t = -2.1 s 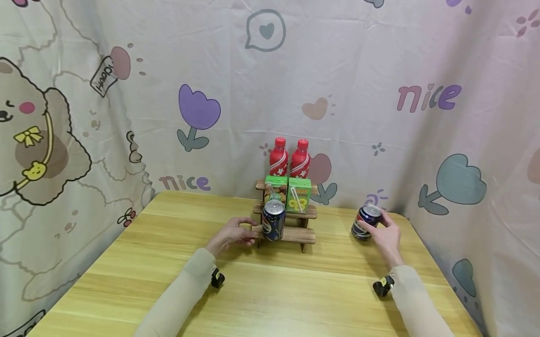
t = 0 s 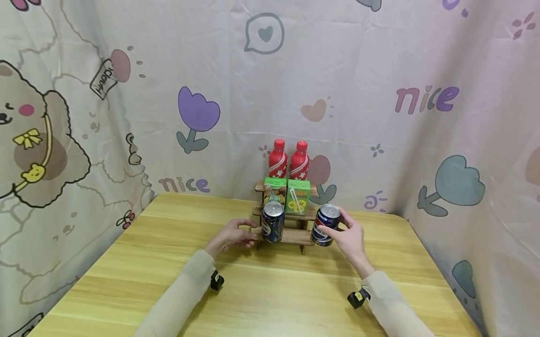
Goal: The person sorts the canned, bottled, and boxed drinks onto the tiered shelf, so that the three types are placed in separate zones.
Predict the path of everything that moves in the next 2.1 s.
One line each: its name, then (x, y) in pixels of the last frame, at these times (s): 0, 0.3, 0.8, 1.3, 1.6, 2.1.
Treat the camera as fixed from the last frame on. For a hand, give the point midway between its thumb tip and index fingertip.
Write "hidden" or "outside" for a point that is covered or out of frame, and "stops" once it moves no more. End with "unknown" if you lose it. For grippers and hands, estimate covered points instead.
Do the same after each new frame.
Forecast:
blue Pepsi can: (326, 226) (319, 226) (310, 226) (304, 226) (301, 225) (296, 225)
right hand: (322, 217) (316, 217) (306, 218) (298, 219) (294, 219) (290, 218)

